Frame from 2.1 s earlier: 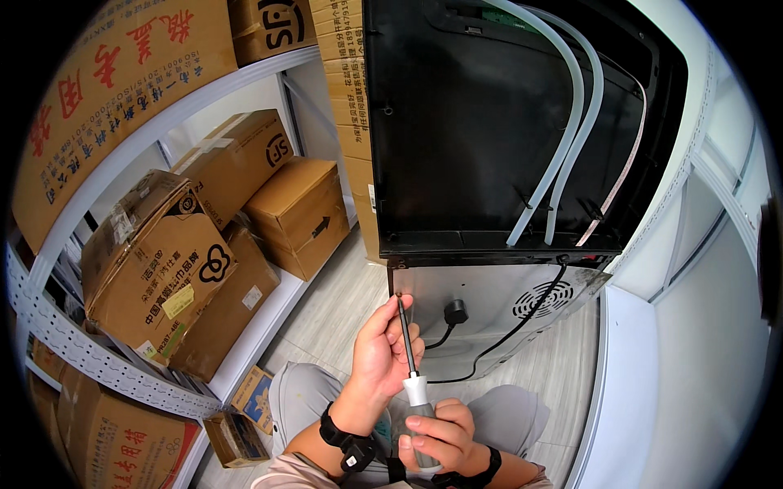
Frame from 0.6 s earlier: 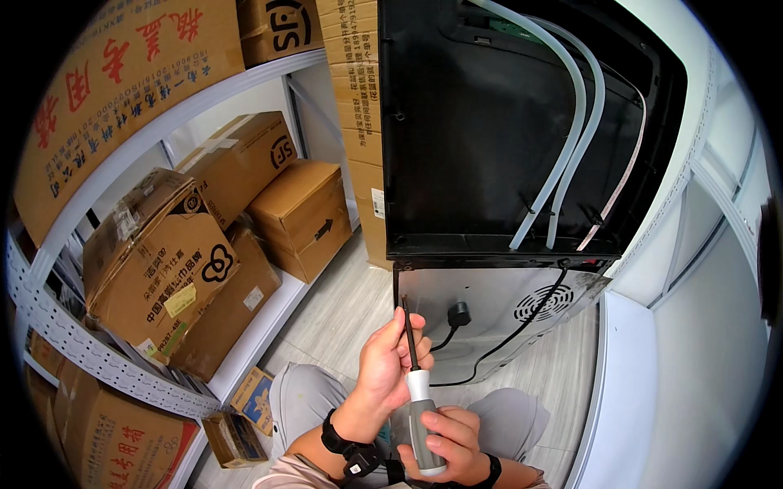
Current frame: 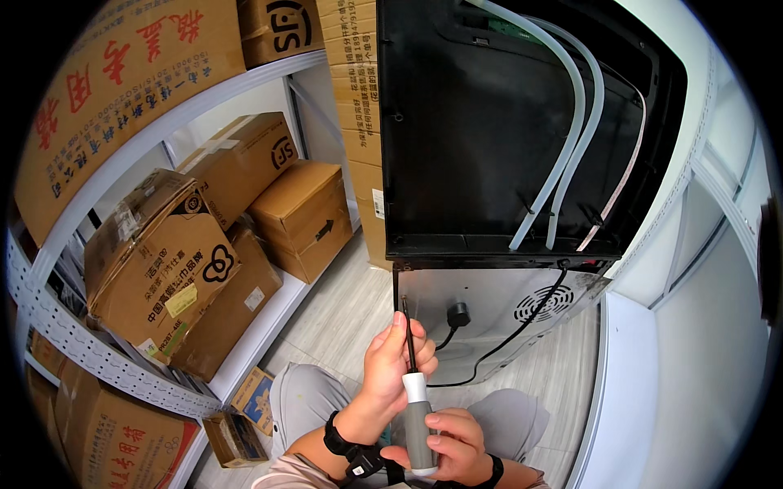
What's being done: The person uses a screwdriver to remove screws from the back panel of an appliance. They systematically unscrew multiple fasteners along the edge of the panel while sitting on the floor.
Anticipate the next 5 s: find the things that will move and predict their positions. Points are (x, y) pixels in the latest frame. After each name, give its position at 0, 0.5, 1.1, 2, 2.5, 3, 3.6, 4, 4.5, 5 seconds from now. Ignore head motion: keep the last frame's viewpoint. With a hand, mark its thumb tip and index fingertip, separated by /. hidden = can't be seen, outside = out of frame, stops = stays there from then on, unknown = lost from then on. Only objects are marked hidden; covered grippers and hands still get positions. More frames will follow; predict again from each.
screwdriver with grey and white handle: (415, 388) (421, 386) (420, 387) (422, 403) (427, 403) (422, 404) (423, 405) (427, 409) (428, 413) (412, 401)
left hand: (396, 311)/(419, 333) (399, 312)/(418, 335) (401, 312)/(418, 336) (391, 297)/(416, 306) (394, 296)/(413, 304) (394, 294)/(418, 301) (397, 297)/(420, 299) (395, 302)/(404, 315) (393, 331)/(403, 338) (399, 339)/(418, 343)
right hand: (387, 452)/(433, 436) (400, 443)/(435, 433) (406, 440)/(431, 434) (414, 457)/(438, 456) (418, 459)/(448, 457) (414, 459)/(445, 457) (414, 461)/(444, 457) (418, 465)/(450, 462) (418, 468)/(448, 466) (393, 450)/(403, 449)

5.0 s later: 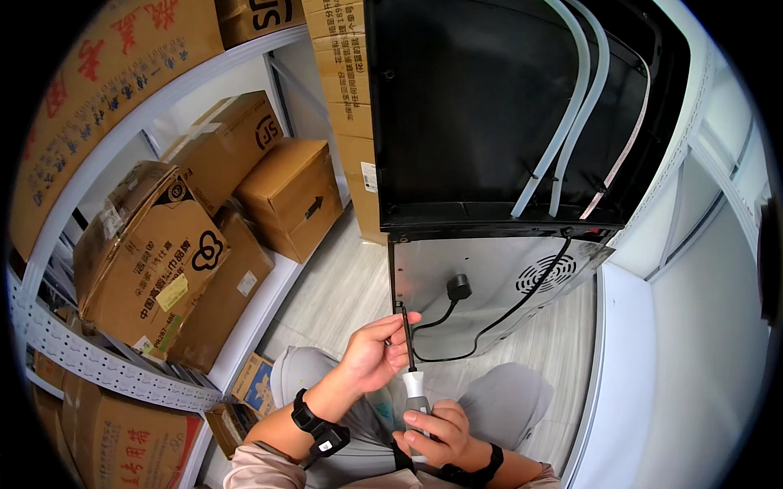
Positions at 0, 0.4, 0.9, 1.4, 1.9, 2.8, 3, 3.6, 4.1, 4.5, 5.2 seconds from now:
left hand: (397, 317)/(416, 320) (394, 316)/(415, 327) (397, 313)/(416, 325) (397, 311)/(417, 323) (398, 311)/(417, 323) (401, 315)/(408, 334) (400, 315)/(412, 333) (409, 324)/(415, 346) stops
right hand: (397, 434)/(407, 433) (387, 429)/(394, 430) (388, 423)/(393, 424) (389, 423)/(396, 424) (388, 423)/(392, 422) (384, 420)/(399, 408) (378, 428)/(408, 410) (388, 425)/(401, 413) (393, 429)/(396, 424) (381, 430)/(412, 417) (384, 429)/(398, 417)

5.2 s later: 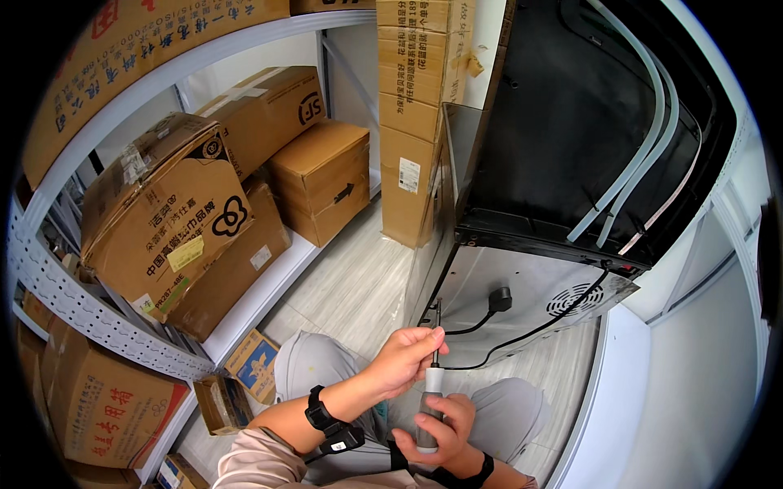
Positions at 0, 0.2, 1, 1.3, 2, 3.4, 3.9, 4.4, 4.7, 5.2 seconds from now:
screwdriver with grey and white handle: (434, 378) (434, 378) (433, 378) (434, 379) (435, 379) (434, 384) (446, 388) (452, 388) (449, 388) (441, 388)
left hand: (438, 329)/(442, 352) (436, 326)/(444, 350) (434, 327)/(443, 347) (435, 329)/(441, 351) (438, 334)/(440, 354) (427, 300)/(432, 309) (430, 299)/(431, 308) (404, 308)/(403, 322) (403, 310)/(396, 328) (411, 319)/(418, 333)
right hand: (399, 429)/(420, 418) (393, 430)/(435, 419) (400, 422)/(434, 415) (411, 420)/(425, 419) (411, 417)/(429, 412) (413, 417)/(431, 414) (423, 421)/(443, 420) (431, 420)/(453, 418) (429, 420)/(450, 416) (425, 420)/(444, 416)

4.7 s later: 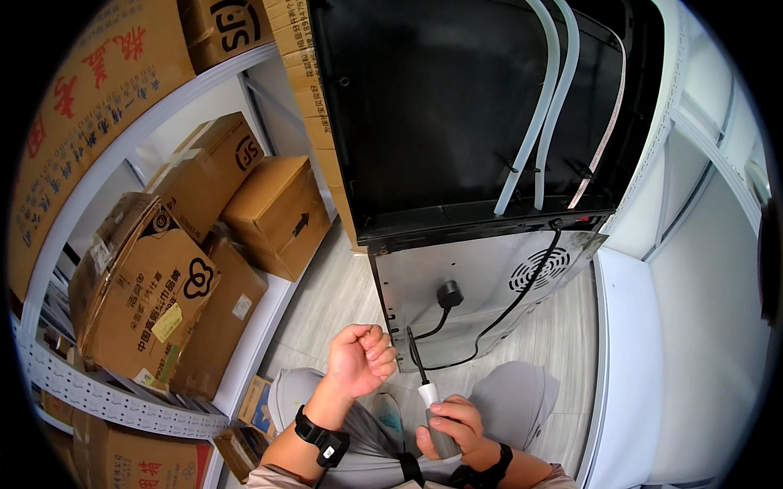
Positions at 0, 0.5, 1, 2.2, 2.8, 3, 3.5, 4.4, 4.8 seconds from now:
screwdriver with grey and white handle: (428, 392) (421, 394) (410, 387) stops
left hand: (367, 326)/(364, 346) (378, 333)/(387, 345) (387, 333)/(406, 336) (389, 324)/(405, 332) (395, 330)/(402, 350) (395, 331)/(403, 351) (397, 333)/(403, 355) (397, 337)/(402, 361) (394, 338)/(405, 366)
right hand: (419, 428)/(435, 421) (415, 429)/(429, 422) (402, 422)/(413, 414) (400, 421)/(413, 411) (400, 437)/(401, 413) (390, 433)/(416, 404) (407, 429)/(406, 428) (389, 441)/(414, 432) (404, 439)/(410, 430)

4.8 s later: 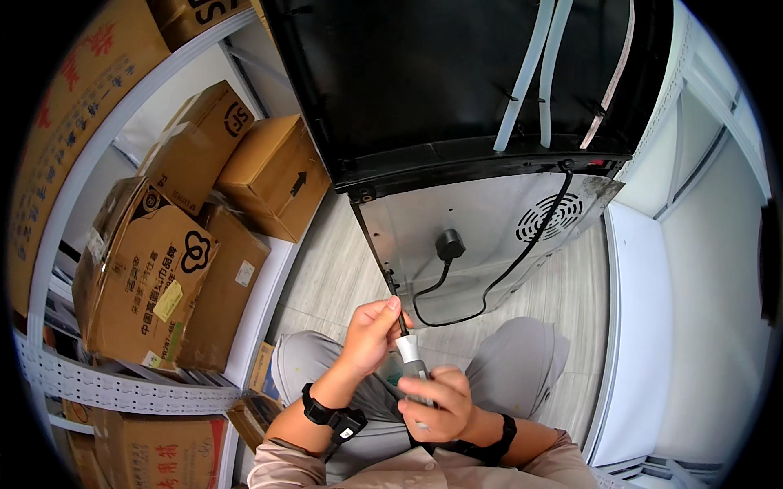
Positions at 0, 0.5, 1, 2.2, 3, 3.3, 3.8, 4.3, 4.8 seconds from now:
left hand: (392, 295)/(405, 325) (393, 296)/(408, 324) (399, 300)/(410, 329) (394, 305)/(409, 330) (393, 303)/(410, 327) (377, 280)/(406, 288) (366, 272)/(376, 283) (380, 299)/(384, 309) (380, 287)/(391, 302)
right hand: (406, 405)/(411, 396) (444, 388)/(395, 371) (411, 396)/(401, 373) (411, 395)/(387, 372) (396, 406)/(393, 369) (394, 404)/(399, 371) (416, 412)/(413, 381) (417, 407)/(410, 373) (411, 398)/(405, 364)

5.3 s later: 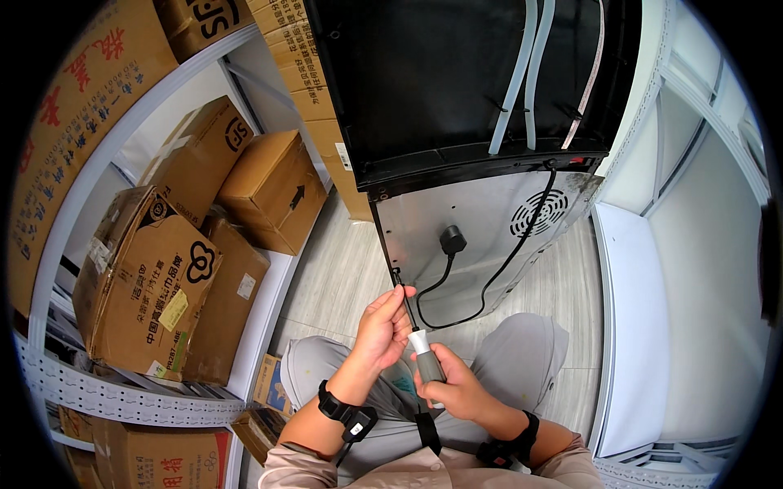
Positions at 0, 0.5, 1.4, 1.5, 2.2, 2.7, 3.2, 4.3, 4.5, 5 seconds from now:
left hand: (397, 288)/(412, 292) (397, 287)/(411, 291) (396, 286)/(410, 301) (397, 287)/(411, 301) (394, 287)/(410, 308) stops
right hand: (419, 390)/(413, 359) (423, 389)/(412, 358) (425, 381)/(406, 356) (430, 380)/(407, 356) (420, 384)/(399, 357) (413, 381)/(397, 359) (412, 382)/(398, 359) (412, 387)/(399, 355) stops

